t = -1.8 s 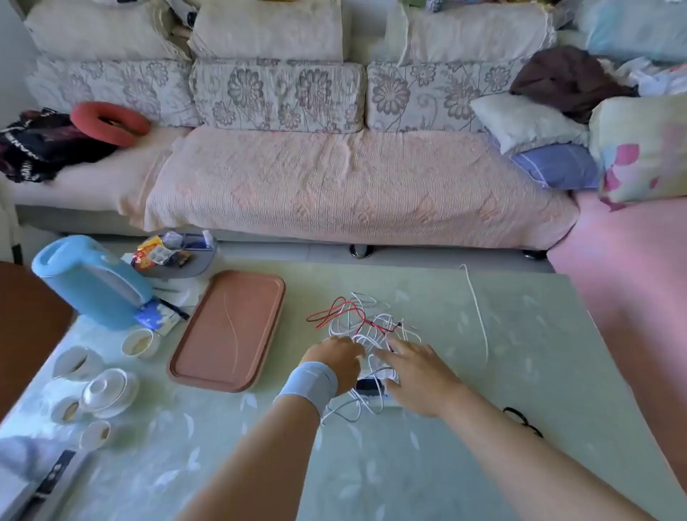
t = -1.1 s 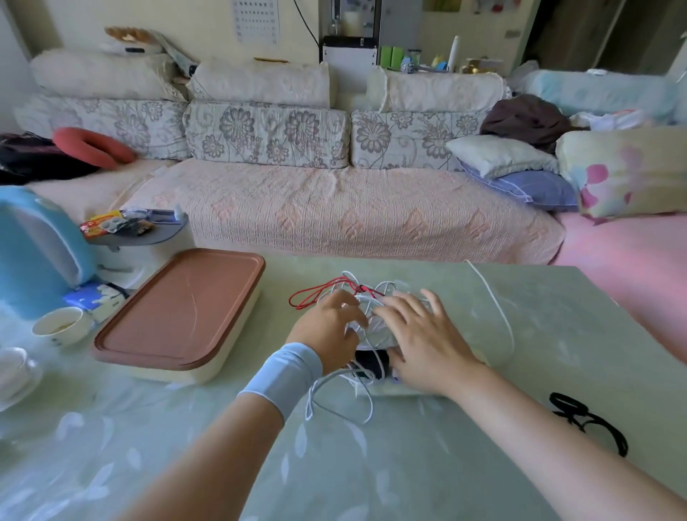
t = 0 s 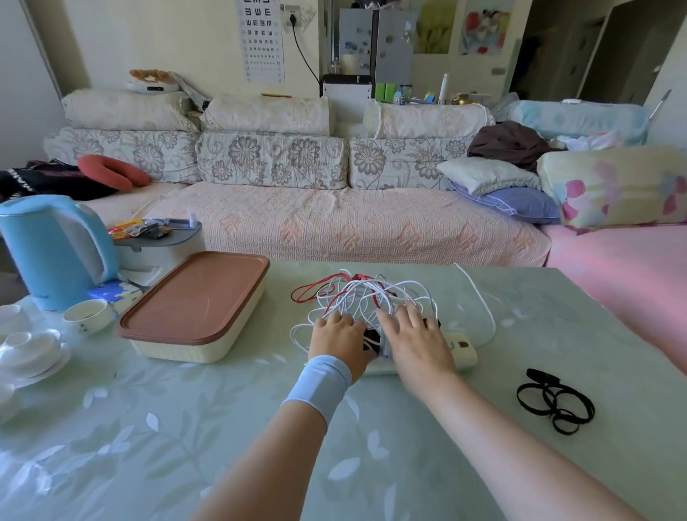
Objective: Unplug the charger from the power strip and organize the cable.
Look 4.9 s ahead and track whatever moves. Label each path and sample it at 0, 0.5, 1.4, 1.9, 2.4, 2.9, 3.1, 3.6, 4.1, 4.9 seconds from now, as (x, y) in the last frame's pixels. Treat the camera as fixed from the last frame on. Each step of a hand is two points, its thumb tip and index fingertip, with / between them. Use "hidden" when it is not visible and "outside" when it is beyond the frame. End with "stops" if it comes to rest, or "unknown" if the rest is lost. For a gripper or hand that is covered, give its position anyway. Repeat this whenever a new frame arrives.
black charger with red cable: (371, 341) (371, 339) (365, 344) (350, 382) (345, 416) (232, 460) (194, 453) (176, 440) (160, 429) (160, 429)
left hand: (375, 349)/(361, 326) (373, 347)/(366, 328) (369, 348)/(355, 336) (320, 390)/(333, 358) (319, 383)/(313, 391) (250, 435)/(254, 427) (201, 427)/(219, 426) (178, 421)/(189, 410) (311, 359)/(318, 345) (399, 352)/(387, 316)
right hand: (401, 348)/(383, 306) (400, 343)/(384, 322) (399, 319)/(389, 309) (352, 378)/(342, 378) (341, 429)/(351, 409) (290, 433)/(275, 407) (285, 425)/(258, 392) (279, 409)/(255, 381) (358, 357)/(342, 349) (414, 344)/(400, 306)

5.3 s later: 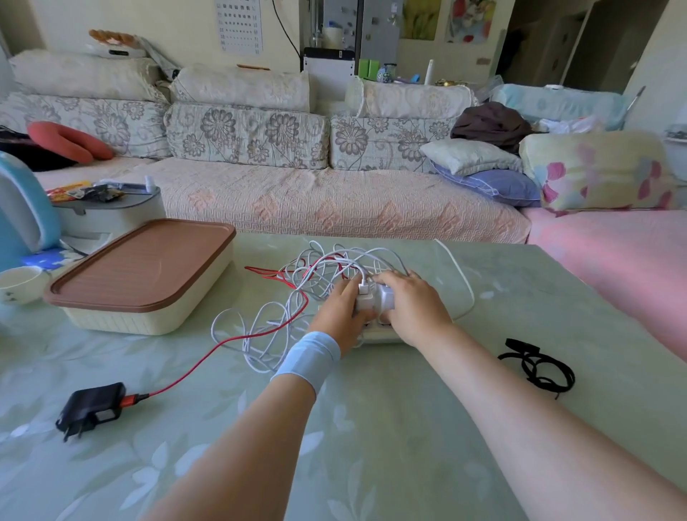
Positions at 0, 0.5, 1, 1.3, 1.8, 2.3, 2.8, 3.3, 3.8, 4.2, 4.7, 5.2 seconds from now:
white 90W charger with cable: (367, 299) (371, 298) (373, 279) (356, 300) (328, 351) (241, 405) (138, 456) (102, 469) (91, 442) stops
left hand: (371, 311)/(361, 274) (371, 309)/(363, 276) (379, 281)/(367, 254) (376, 311)/(357, 280) (344, 355)/(329, 295) (262, 414)/(253, 367) (170, 446)/(185, 404) (153, 456)/(156, 421) (224, 369)/(209, 345) (360, 324)/(359, 301) (390, 313)/(385, 275) (381, 304)/(383, 273)
right hand: (385, 313)/(375, 276) (391, 309)/(376, 279) (391, 312)/(381, 286) (389, 300)/(375, 281) (340, 337)/(329, 329) (245, 400)/(237, 394) (238, 392)/(215, 368) (225, 394)/(222, 401) (250, 365)/(221, 364) (401, 306)/(397, 295) (397, 314)/(421, 308) (398, 308)/(423, 312)

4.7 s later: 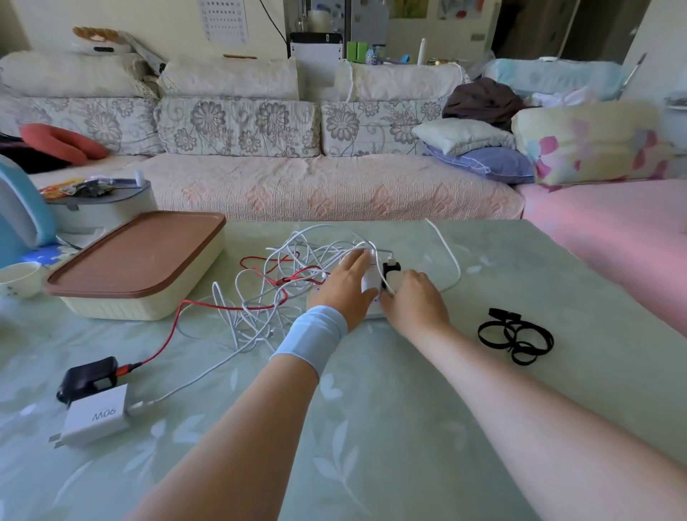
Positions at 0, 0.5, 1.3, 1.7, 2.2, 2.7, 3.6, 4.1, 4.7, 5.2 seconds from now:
small white charger with cable: (394, 281) (393, 281) (375, 306) (371, 256) (343, 211) (192, 238) (95, 334) (113, 341) stops
left hand: (374, 288)/(368, 252) (366, 281)/(367, 251) (349, 281)/(359, 277) (314, 273)/(320, 263) (298, 244)/(282, 189) (191, 246)/(186, 259) (101, 333)/(93, 353) (155, 284)/(161, 278) (365, 287)/(353, 267) (383, 279)/(357, 250)
right hand: (381, 290)/(405, 283) (382, 284)/(407, 287) (371, 325)/(364, 303) (354, 270)/(363, 246) (319, 213)/(344, 189) (222, 288)/(225, 237) (180, 348)/(145, 304) (220, 301)/(201, 301) (399, 278)/(399, 249) (389, 281)/(393, 265)

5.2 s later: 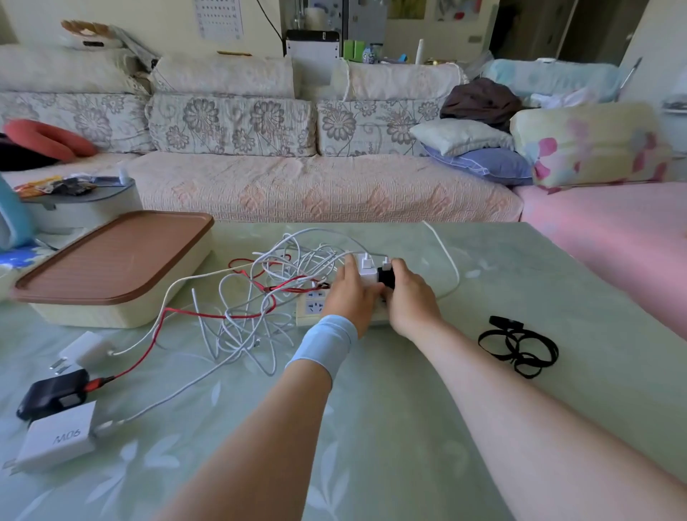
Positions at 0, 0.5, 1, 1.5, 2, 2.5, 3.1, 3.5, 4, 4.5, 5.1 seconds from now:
white 90W charger with cable: (367, 273) (367, 271) (369, 267) (368, 266) (364, 260) (331, 344) (195, 361) (164, 355) (127, 385) (107, 398) (83, 414)
left hand: (379, 284)/(351, 253) (373, 284)/(351, 251) (386, 278)/(370, 262) (377, 274)/(373, 262) (372, 273)/(373, 259) (349, 311)/(342, 317) (169, 318)/(194, 327) (108, 403)/(126, 404) (126, 407)/(139, 356) (165, 344)/(177, 326) (357, 309)/(351, 288)
right hand: (385, 287)/(389, 269) (386, 286)/(388, 267) (385, 291)/(387, 272) (385, 287)/(387, 271) (383, 285)/(384, 271) (352, 308)/(324, 302) (194, 359)/(197, 332) (170, 348)/(178, 327) (122, 385)/(116, 393) (200, 330)/(172, 337) (387, 287)/(400, 269)

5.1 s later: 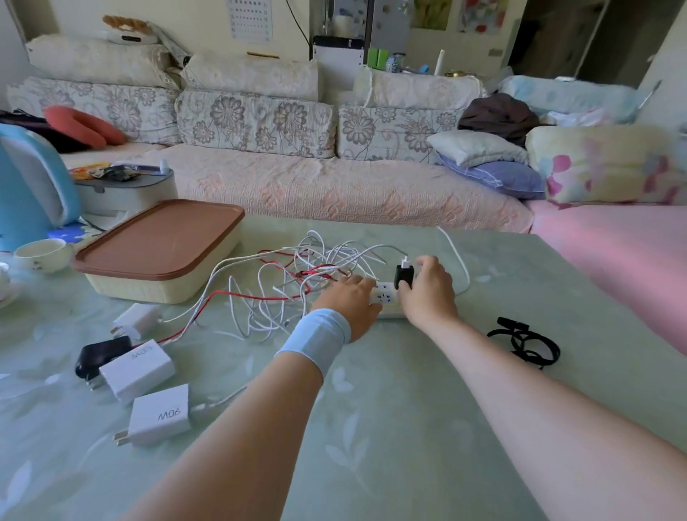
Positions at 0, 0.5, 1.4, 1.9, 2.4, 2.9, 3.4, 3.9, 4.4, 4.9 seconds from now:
small black charger with white cable: (404, 276) (401, 271) (400, 288) (403, 386) (387, 363) (441, 387) (450, 385) (417, 361) (426, 376) (426, 376)
tangle of white and red cables: (301, 277) (301, 277) (301, 277) (301, 277) (316, 274) (315, 269) (315, 271) (309, 269) (312, 272) (300, 276)
left hand: (378, 300)/(372, 282) (381, 302)/(375, 281) (361, 297)/(377, 309) (329, 316)/(342, 289) (307, 286)/(313, 265) (346, 310)/(345, 297) (271, 292)/(303, 283) (325, 298)/(335, 290) (314, 317)/(319, 320) (275, 298)/(289, 287)
right hand: (405, 283)/(418, 268) (389, 269)/(405, 267) (386, 287)/(378, 293) (379, 374)/(374, 363) (341, 294)/(328, 308) (358, 290)/(334, 288) (352, 304)/(328, 293) (361, 242)/(380, 262) (395, 296)/(391, 271) (321, 280)/(335, 305)

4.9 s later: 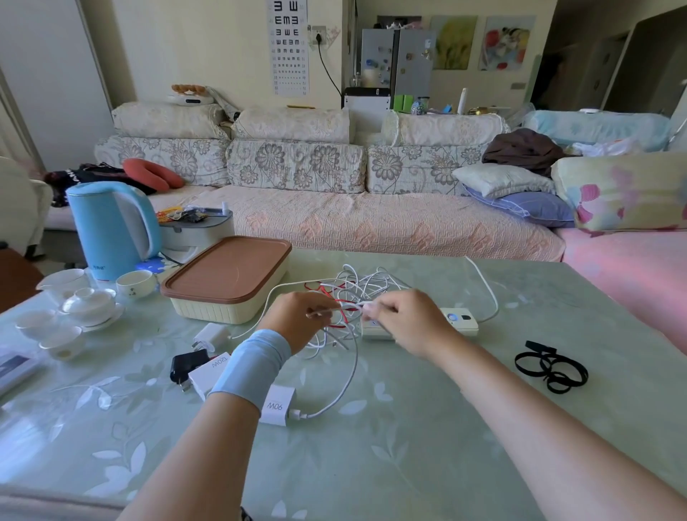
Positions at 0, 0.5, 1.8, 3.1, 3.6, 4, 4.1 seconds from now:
tangle of white and red cables: (346, 301) (356, 298) (361, 296) (338, 302) (344, 307) (347, 309) (351, 307)
left hand: (327, 318)/(338, 309) (342, 283)/(352, 265) (352, 298)/(352, 315) (288, 290)/(296, 287) (346, 303)/(359, 302) (376, 314)/(382, 323) (387, 308)/(391, 317)
right hand: (365, 303)/(377, 325) (395, 297)/(399, 309) (411, 275)/(412, 292) (380, 307)/(371, 321) (390, 325)/(357, 327) (402, 347)/(397, 341) (401, 336)/(404, 322)

